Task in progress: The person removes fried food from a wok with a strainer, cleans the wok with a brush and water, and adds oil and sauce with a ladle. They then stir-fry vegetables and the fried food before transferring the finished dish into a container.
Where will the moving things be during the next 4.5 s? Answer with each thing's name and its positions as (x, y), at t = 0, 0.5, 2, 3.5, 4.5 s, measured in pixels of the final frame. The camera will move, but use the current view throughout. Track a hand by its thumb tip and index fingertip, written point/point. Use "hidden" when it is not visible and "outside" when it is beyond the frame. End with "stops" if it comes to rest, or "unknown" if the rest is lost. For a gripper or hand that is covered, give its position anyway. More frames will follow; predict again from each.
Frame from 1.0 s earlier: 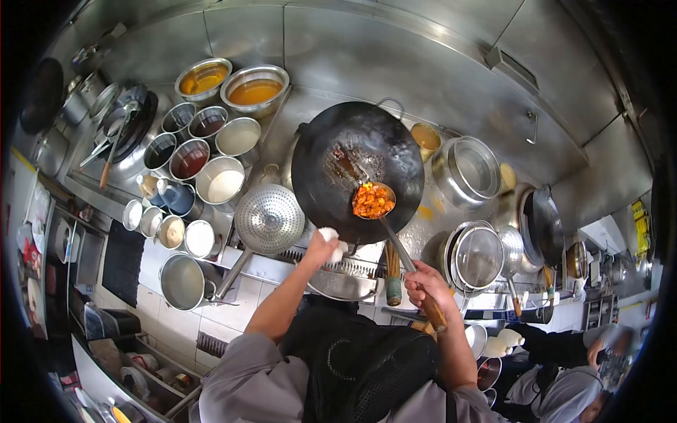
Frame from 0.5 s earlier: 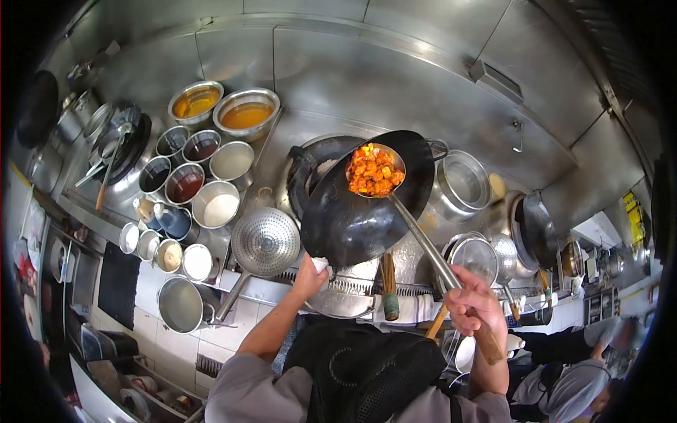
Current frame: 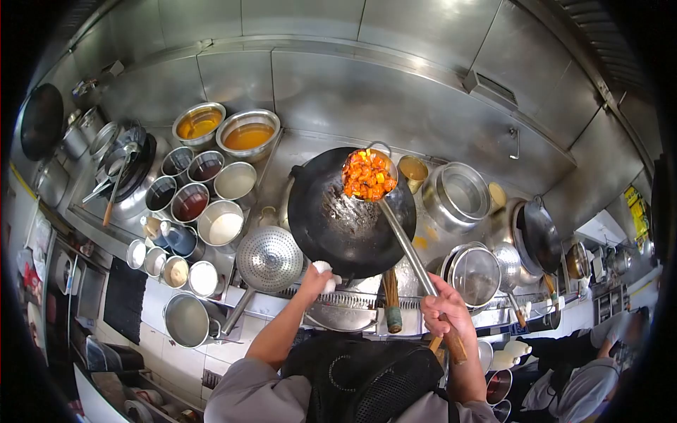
black wok: (351, 211) (337, 217) stops
long steel ladle with wooden handle: (402, 236) (395, 259) (266, 389) outside hidden
white cloth: (326, 275) (295, 285) hidden hidden hidden
orange stir-fried food: (369, 174) (371, 203) (224, 408) outside outside
left hand: (330, 271)/(327, 261) (299, 278)/(291, 273) outside outside outside
right hand: (430, 298)/(424, 271) (414, 301)/(409, 281) (327, 371)/(311, 365) outside outside

